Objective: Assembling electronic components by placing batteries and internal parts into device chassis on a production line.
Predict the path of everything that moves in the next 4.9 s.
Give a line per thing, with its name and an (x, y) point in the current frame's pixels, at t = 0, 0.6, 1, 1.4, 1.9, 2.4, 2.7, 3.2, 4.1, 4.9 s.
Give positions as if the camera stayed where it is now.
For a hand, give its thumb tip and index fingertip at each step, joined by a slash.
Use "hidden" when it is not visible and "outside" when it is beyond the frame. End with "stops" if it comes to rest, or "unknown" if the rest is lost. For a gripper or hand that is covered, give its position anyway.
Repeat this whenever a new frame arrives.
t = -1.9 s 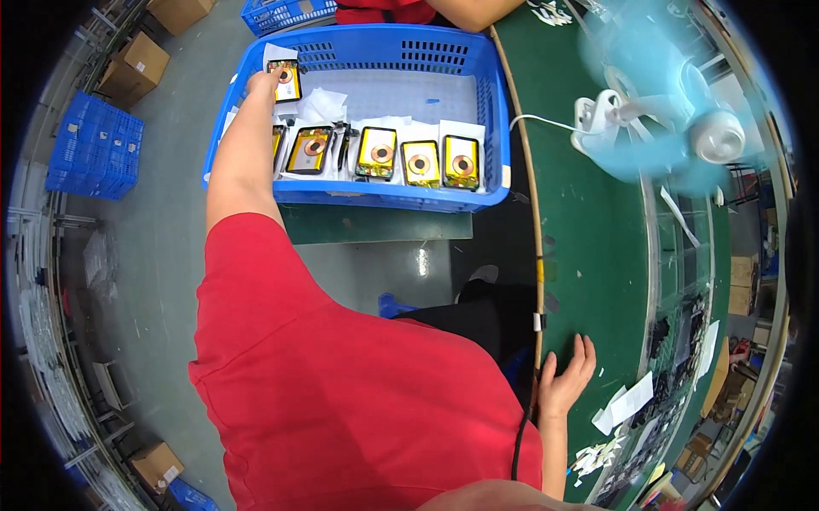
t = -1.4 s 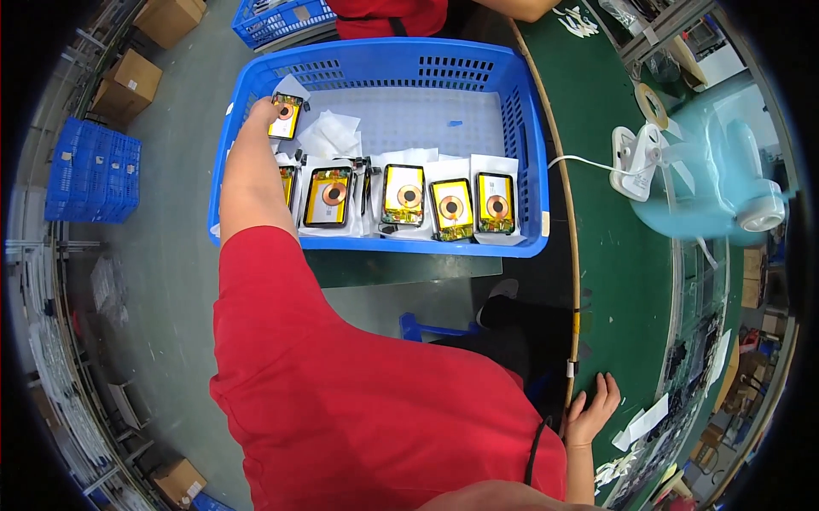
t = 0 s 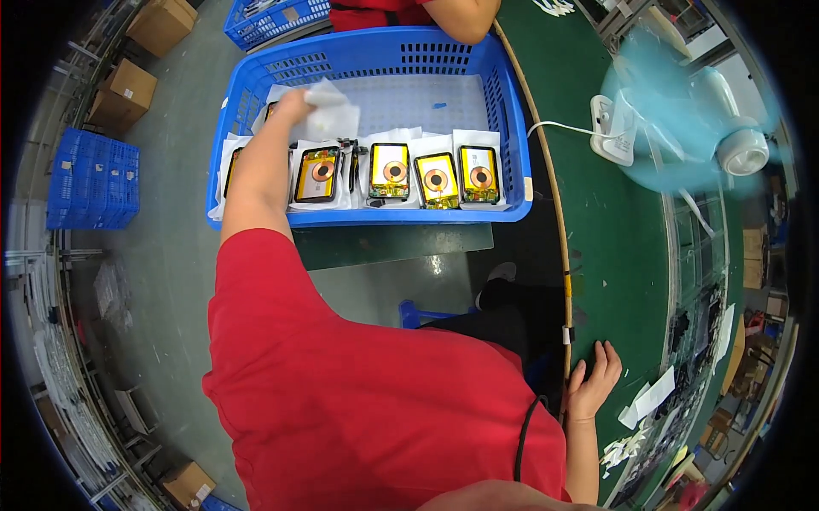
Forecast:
bunch of white foam liner sheets: (329, 111) (486, 212) (640, 350) (653, 381) (657, 390) (654, 395) (658, 399) (651, 393) (642, 381) (691, 277)
left hand: (314, 111)/(312, 101) (447, 186)/(446, 164) (634, 340)/(644, 316) (664, 348)/(665, 332) (674, 320)/(662, 326) (659, 363)/(663, 347) (673, 368)/(671, 372) (662, 359)/(653, 367) (637, 380)/(653, 361) (654, 338)/(682, 318)
right hand: (583, 362)/(600, 343) (556, 369)/(603, 340) (631, 364)/(639, 351) (644, 389)/(648, 380) (647, 404)/(653, 399) (640, 406)/(652, 401) (645, 402)/(653, 397) (641, 406)/(649, 399) (630, 382)/(649, 388) (585, 378)/(602, 367)

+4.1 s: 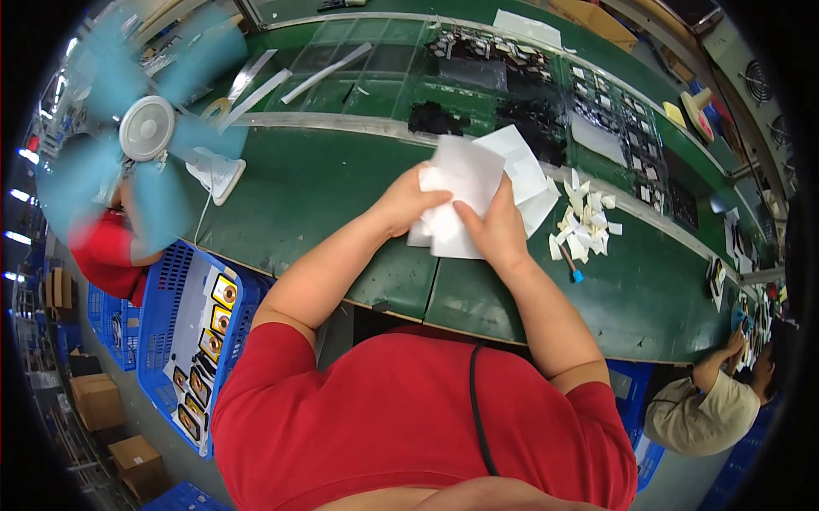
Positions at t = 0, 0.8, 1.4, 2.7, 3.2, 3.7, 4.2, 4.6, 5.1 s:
bunch of white foam liner sheets: (458, 192) (362, 101) stops
black pouch with strap and cable: hidden hidden hidden hidden hidden hidden (445, 339) (312, 481) outside
left hand: (452, 199)/(451, 164) (396, 171)/(372, 134) (387, 421)/(367, 406) (379, 408)/(373, 403) (371, 419)/(369, 416) (375, 441)/(376, 439) (384, 453)/(382, 448) (315, 501)/(297, 490) outside
right hand: (456, 208)/(491, 173) (432, 262)/(425, 239) (432, 299)/(410, 284) (443, 300)/(419, 289) (475, 377)/(449, 361) (475, 294)/(479, 288) (460, 339)/(464, 335) (335, 474)/(326, 470) outside

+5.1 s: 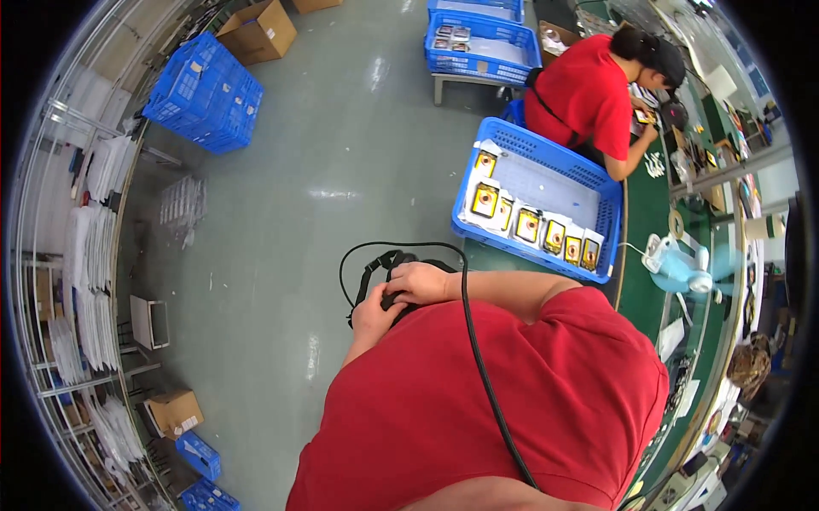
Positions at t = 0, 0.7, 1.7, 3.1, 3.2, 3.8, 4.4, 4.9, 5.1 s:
black pouch with strap and cable: (394, 284) (323, 166) (385, 52) (406, 56) (408, 55) (417, 43) (424, 41) (425, 34) (420, 32)
stack of yellow battery assemblies with white liners: hidden (461, 49) (461, 49) (457, 64) (458, 63) (457, 62) (451, 60) (470, 20) (439, 5)
left hand: (404, 301)/(387, 285) (311, 160)/(306, 165) (377, 49)/(374, 52) (397, 51)/(396, 54) (399, 50)/(398, 54) (411, 40)/(411, 43) (420, 38)/(423, 42) (418, 24)/(413, 33) (414, 18)/(411, 34)
right hand: (399, 302)/(391, 292) (431, 121)/(434, 123) (458, 56)/(461, 61) (457, 68)/(468, 82) (456, 67)/(467, 81) (450, 66)/(465, 77) (449, 65)/(454, 76) (466, 31)/(467, 34) (434, 16)/(433, 19)

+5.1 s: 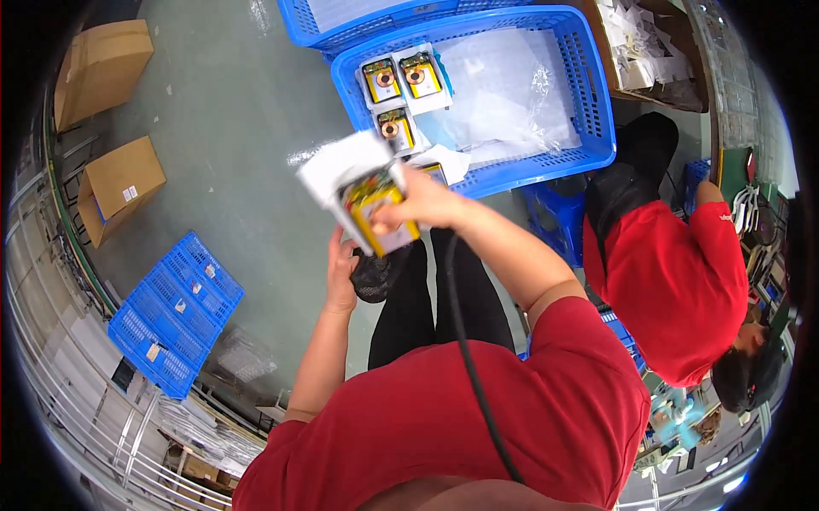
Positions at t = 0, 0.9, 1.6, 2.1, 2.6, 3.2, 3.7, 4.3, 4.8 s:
black pouch with strap and cable: (379, 272) (387, 238) (382, 237) (397, 237) (388, 272) (453, 425) (483, 490) hidden hidden
stack of yellow battery assemblies with white liners: (374, 208) (360, 286) (362, 287) (374, 288) (359, 307) (432, 417) (515, 504) (561, 485) (588, 471)
stack of battery assemblies with white and blue liners: (421, 75) (411, 81) (401, 88) (410, 86) (510, 162) (504, 457) (487, 484) (581, 459) (627, 419)
left hand: (341, 259)/(340, 221) (354, 291)/(360, 267) (356, 293)/(360, 271) (369, 296)/(371, 274) (353, 313)/(356, 284) (433, 407)/(437, 387) (525, 497)/(525, 483) (562, 477)/(563, 466) (590, 463)/(593, 453)
right hand: (379, 223)/(366, 188) (413, 72)/(433, 72) (399, 84)/(426, 76) (408, 83)/(421, 80) (511, 157)/(496, 144) (509, 451)/(515, 436) (488, 480)/(497, 471) (583, 458)/(588, 448) (630, 420)/(631, 411)

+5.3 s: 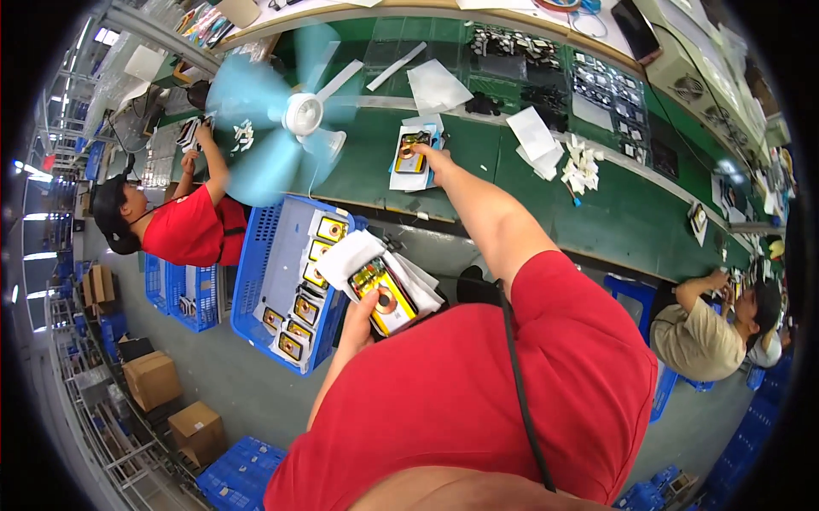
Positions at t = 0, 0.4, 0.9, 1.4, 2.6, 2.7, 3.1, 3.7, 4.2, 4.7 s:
black pouch with strap and cable: hidden hidden hidden (428, 254) (481, 252) (487, 253) (486, 253) (484, 253) (483, 254) (497, 271)
stack of yellow battery assemblies with white liners: (383, 293) (399, 257) (428, 222) (465, 148) (454, 139) stops
stack of battery assemblies with white and blue liners: (412, 153) (399, 140) (409, 131) stops
blue plastic stool: hidden hidden hidden hidden (558, 320) (557, 322) (554, 327) (528, 266) (528, 266) hidden
left hand: (373, 291)/(381, 280) (393, 254)/(394, 245) (418, 215)/(417, 215) (423, 229)/(421, 239) (495, 232)/(488, 229) (504, 232)/(496, 229) (491, 242)/(483, 239) (478, 234)/(470, 231) (460, 260)/(456, 257) (483, 279)/(484, 276)
right hand: (413, 146)/(429, 151) (401, 132)/(431, 138) (427, 214)/(427, 188) (464, 143)/(476, 136) (509, 331)/(515, 326) (505, 331)/(513, 323) (499, 330)/(508, 326) (501, 306)/(502, 306) (568, 273)/(566, 275) (511, 235)/(489, 245)

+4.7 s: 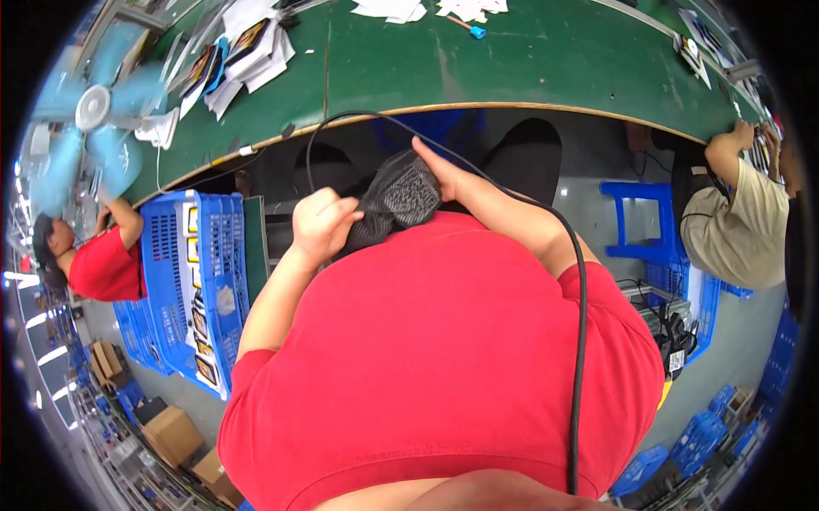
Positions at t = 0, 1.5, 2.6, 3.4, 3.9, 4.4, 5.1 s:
white rectangular backing sheets: (389, 9) outside outside outside outside stops
pile of small white paper scraps: (471, 8) (471, 8) (471, 8) outside outside outside outside
small pointed tool with blue end: (470, 28) (470, 28) (435, 36) (444, 49) stops
left hand: (358, 212)/(352, 204) (408, 21)/(409, 2) outside (372, 4)/(371, 0) outside outside (386, 4)/outside
right hand: (413, 140)/(390, 167) (450, 147)/(445, 124) (439, 28)/(439, 4) outside outside outside (425, 4)/outside

